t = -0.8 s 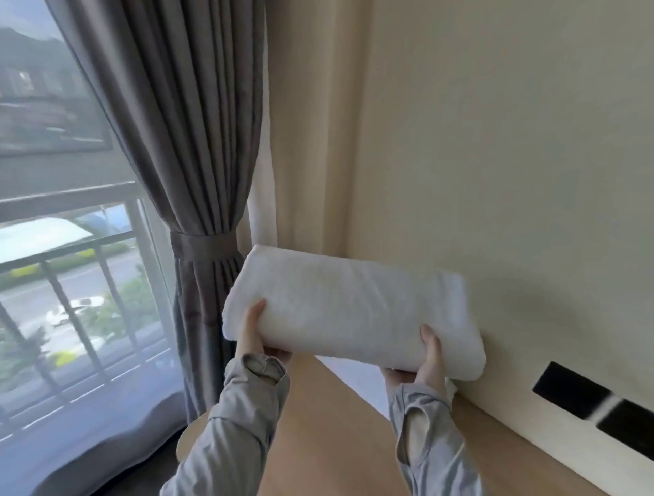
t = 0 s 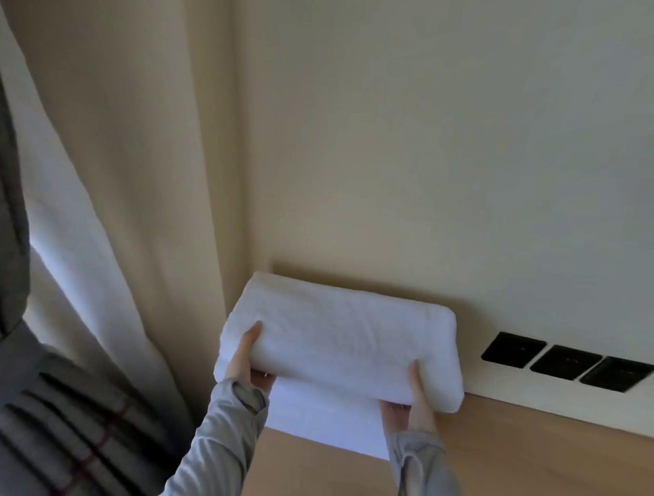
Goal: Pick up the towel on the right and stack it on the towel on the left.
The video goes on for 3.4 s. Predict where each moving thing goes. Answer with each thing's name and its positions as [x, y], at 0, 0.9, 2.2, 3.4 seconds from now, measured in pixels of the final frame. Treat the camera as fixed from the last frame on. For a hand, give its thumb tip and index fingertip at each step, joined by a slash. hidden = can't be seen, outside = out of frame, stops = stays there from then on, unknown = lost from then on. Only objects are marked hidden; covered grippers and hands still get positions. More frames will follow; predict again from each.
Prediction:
left hand: [266, 324]/[254, 332] [266, 276]/[250, 288] [269, 285]/[247, 270] [292, 312]/[290, 291]
right hand: [406, 359]/[396, 363] [426, 324]/[430, 329] [425, 317]/[442, 299] [397, 330]/[401, 310]

